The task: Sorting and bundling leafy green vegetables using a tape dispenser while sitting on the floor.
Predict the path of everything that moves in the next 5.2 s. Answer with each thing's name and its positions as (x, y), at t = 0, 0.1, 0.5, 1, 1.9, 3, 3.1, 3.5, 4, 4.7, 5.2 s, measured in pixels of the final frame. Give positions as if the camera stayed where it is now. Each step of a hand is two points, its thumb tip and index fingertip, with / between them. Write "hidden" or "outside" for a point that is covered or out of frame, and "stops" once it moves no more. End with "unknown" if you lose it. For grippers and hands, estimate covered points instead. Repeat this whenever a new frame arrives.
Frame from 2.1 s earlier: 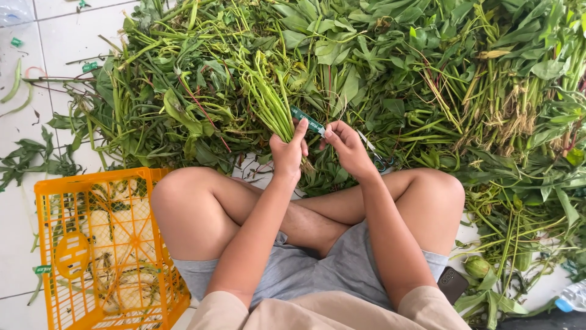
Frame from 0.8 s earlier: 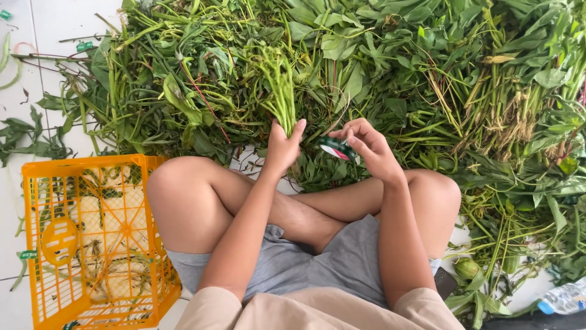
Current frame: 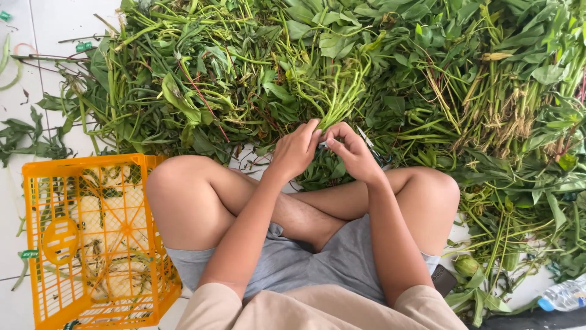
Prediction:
right hand: (328, 140)/(328, 142) (329, 142)/(328, 143) (326, 145)/(329, 147) (327, 139)/(329, 141) (326, 126)/(326, 123) (338, 122)/(339, 119) (339, 122)/(340, 119) (340, 120)/(344, 115) (334, 122)/(338, 116) (320, 125)/(316, 123) (334, 117)/(326, 125)

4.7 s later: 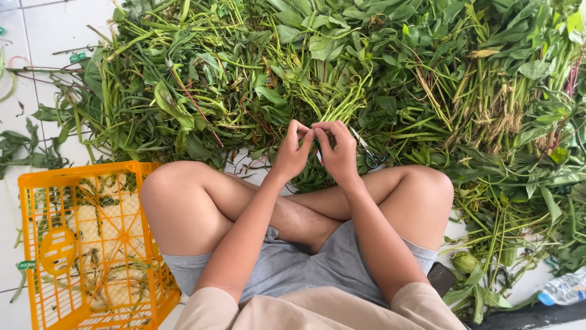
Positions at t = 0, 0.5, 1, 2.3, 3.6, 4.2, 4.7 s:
bunch of green vegetable stems: (328, 117) (329, 112) (327, 101) (327, 96) (330, 97) stops
green printed tape strip: (318, 151) (317, 147) (318, 131) (325, 124) (325, 130) (331, 130) (331, 130)
left hand: (310, 130)/(309, 135) (311, 129)/(308, 132) (306, 119)/(302, 123) (317, 119)/(313, 119) stops
right hand: (317, 128)/(313, 126) (330, 120)/(322, 128) (334, 121)/(328, 139) (340, 120)/(334, 131) (329, 130)/(327, 127) (350, 116)/(344, 131) (357, 113)/(355, 118)

